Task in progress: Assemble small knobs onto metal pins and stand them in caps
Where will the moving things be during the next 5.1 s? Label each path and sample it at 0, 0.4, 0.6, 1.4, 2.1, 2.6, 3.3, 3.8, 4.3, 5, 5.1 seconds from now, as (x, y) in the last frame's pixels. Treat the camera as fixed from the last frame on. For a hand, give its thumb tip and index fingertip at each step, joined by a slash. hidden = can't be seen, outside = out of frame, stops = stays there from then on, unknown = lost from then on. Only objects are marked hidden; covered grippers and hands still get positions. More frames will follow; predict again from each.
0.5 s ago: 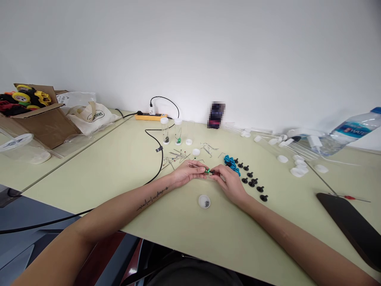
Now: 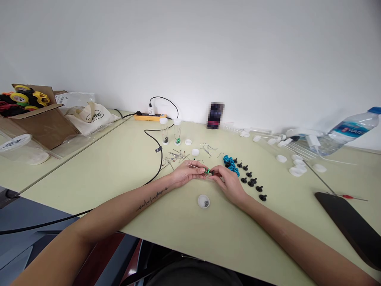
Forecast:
clear plastic bag: hidden hidden hidden hidden hidden hidden (231, 125) (197, 103) (85, 135) stops
clear tube with white end caps: hidden hidden hidden hidden hidden hidden hidden hidden (227, 141) (235, 153) (236, 152)
right hand: (211, 175)/(212, 176) (213, 173)/(210, 170) (213, 173)/(212, 177) (212, 175)/(212, 175) (212, 175)/(213, 175) (230, 153)/(227, 155) (236, 132)/(234, 131) (214, 113)/(207, 112) (132, 131)/(118, 123) (236, 153)/(233, 150) (233, 145)/(231, 146)

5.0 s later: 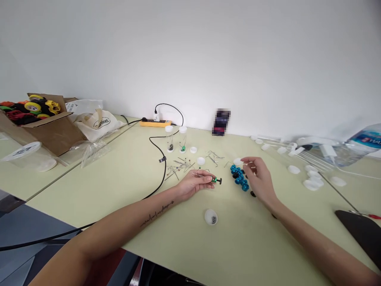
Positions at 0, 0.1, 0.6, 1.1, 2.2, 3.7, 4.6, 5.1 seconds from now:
clear tube with white end caps: (245, 165) (246, 164) (272, 153) (277, 154) (268, 165) stops
right hand: (246, 164)/(242, 160) (241, 155)/(240, 156) (260, 149)/(265, 147) (289, 156)/(295, 155) (218, 179)/(215, 180) stops

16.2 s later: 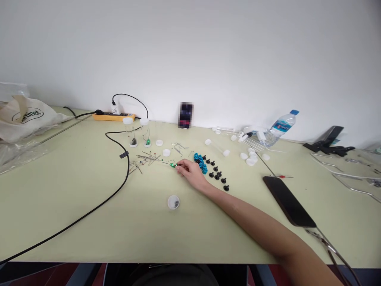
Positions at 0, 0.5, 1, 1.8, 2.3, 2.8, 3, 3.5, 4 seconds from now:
right hand: (179, 167)/(177, 168) (179, 166)/(178, 167) (183, 162)/(181, 161) (181, 163)/(180, 175) (178, 167)/(179, 166) (179, 166)/(179, 168) (179, 165)/(179, 169) (179, 165)/(180, 172) (178, 166)/(179, 173)

